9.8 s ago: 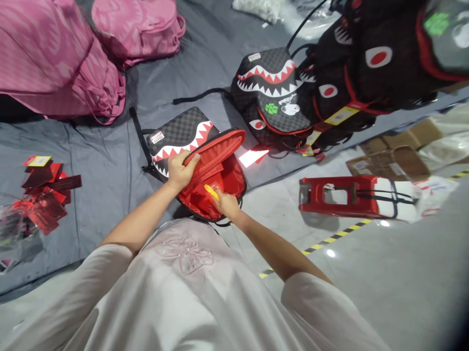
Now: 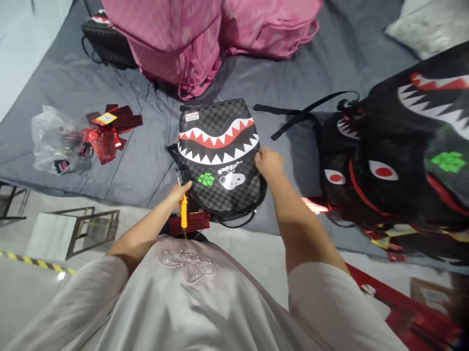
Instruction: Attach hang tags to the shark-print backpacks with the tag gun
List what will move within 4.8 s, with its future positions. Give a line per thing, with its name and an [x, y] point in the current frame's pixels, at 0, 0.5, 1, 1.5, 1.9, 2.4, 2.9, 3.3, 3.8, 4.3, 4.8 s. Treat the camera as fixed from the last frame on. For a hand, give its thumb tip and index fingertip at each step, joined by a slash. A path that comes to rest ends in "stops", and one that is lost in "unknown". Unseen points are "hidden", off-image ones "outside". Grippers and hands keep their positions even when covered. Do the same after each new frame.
black checkered shark-print backpack: [220, 159] [221, 154] [238, 167] [228, 167] [225, 164] [227, 172] [230, 170] [219, 173] [277, 163] [261, 185] [248, 181]
orange gun tool with hose: [184, 210] [180, 198] [191, 194] [156, 232] [173, 205] [179, 215] [171, 208] [161, 200] [206, 199] [208, 247] [303, 218]
left hand: [190, 183]/[186, 186] [193, 176]/[190, 180] [196, 170]/[196, 171] [184, 206]/[178, 211] [176, 181]/[176, 182] [181, 184]/[183, 188] [177, 201]/[176, 209] [169, 171]/[166, 177] [286, 260]/[287, 238] [242, 206]/[240, 213] [235, 194]/[221, 170]
right hand: [258, 154]/[260, 154] [274, 171]/[270, 170] [252, 227]/[248, 228] [234, 214]/[229, 217] [212, 215]/[209, 212] [189, 198]/[192, 200] [199, 135]/[202, 137] [245, 139]/[249, 133] unknown

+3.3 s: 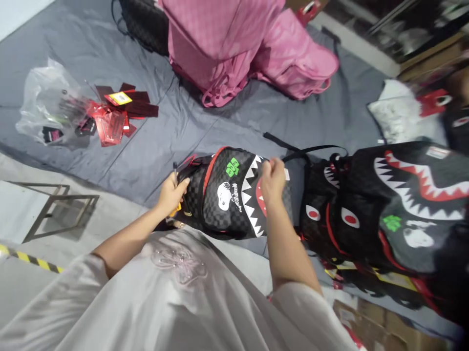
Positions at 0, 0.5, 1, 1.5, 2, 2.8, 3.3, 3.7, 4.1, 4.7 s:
black checkered shark-print backpack: [236, 193] [299, 201] [273, 211] [257, 204] [236, 199] [243, 199] stops
orange gun tool with hose: [176, 207] [228, 219] [236, 274] [309, 256] [278, 196] [263, 212] stops
left hand: [191, 179]/[184, 184] [295, 294]/[297, 273] [285, 245]/[265, 244] [244, 216]/[235, 188] [210, 212]/[215, 195] [237, 168]/[236, 166] [235, 160]/[236, 160] [239, 159]/[238, 162] [237, 170]/[236, 166] [233, 165]/[234, 168]

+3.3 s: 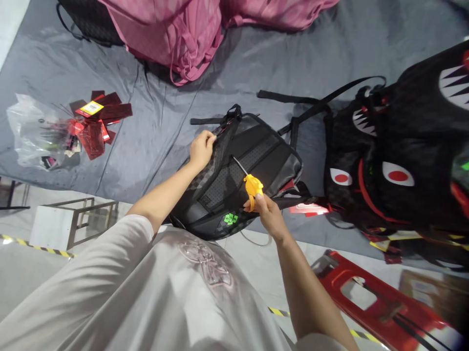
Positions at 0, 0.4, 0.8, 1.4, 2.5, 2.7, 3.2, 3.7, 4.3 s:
black checkered shark-print backpack: [236, 177] [236, 177] [236, 176] [235, 177] [232, 176] [233, 176] [238, 172] [226, 186] [226, 186]
orange gun tool with hose: [253, 188] [254, 189] [255, 188] [256, 189] [259, 190] [264, 192] [231, 249] [102, 298] outside
left hand: [213, 138]/[215, 138] [218, 136]/[216, 140] [219, 149]/[217, 144] [213, 145]/[215, 148] [204, 139]/[203, 143] [204, 138]/[203, 143] [195, 154]/[194, 153] [128, 181]/[134, 173] [10, 230]/[22, 223]
right hand: [256, 194]/[247, 204] [259, 194]/[248, 203] [259, 193]/[248, 200] [260, 193]/[248, 199] [263, 196]/[250, 199] [268, 199]/[253, 200] [242, 254]/[224, 246] unknown

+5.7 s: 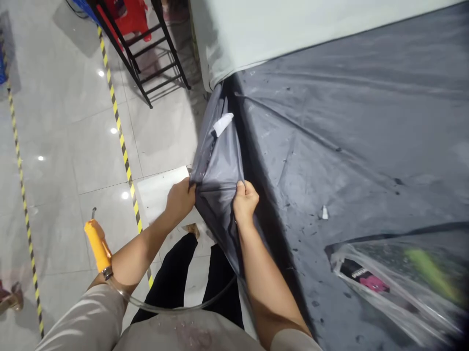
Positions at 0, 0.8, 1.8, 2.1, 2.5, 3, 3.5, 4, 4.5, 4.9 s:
orange gun tool with hose: [97, 246] [77, 259] [5, 336] outside hidden hidden hidden hidden hidden hidden
small black thread snips: hidden hidden [250, 269] [256, 297] hidden hidden hidden hidden hidden hidden
grey table cloth: [315, 185] [318, 199] outside outside hidden hidden hidden hidden hidden hidden
left hand: [193, 183]/[194, 188] [180, 187]/[181, 190] unknown
right hand: [237, 180]/[232, 184] [230, 234]/[225, 227] [255, 259]/[253, 259] [275, 313]/[268, 291] unknown

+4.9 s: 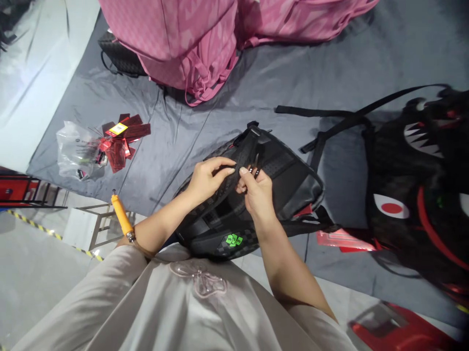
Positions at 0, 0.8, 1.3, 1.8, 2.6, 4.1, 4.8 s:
orange gun tool with hose: [121, 214] [130, 211] [128, 212] [126, 213] [34, 317] [91, 248] [93, 252]
small black thread snips: [253, 170] [242, 171] [236, 168] [252, 168] [238, 174] [238, 183] [202, 184]
left hand: [232, 168]/[235, 165] [222, 159]/[222, 161] [223, 161]/[222, 163] [217, 159]/[216, 161] [132, 194]/[129, 197] [195, 182]/[192, 190] [181, 181]/[187, 188]
right hand: [240, 166]/[245, 175] [240, 174]/[241, 164] [235, 172]/[234, 165] [241, 167]/[246, 163] [220, 172]/[234, 180] [218, 184]/[233, 191] [204, 188]/[206, 178]

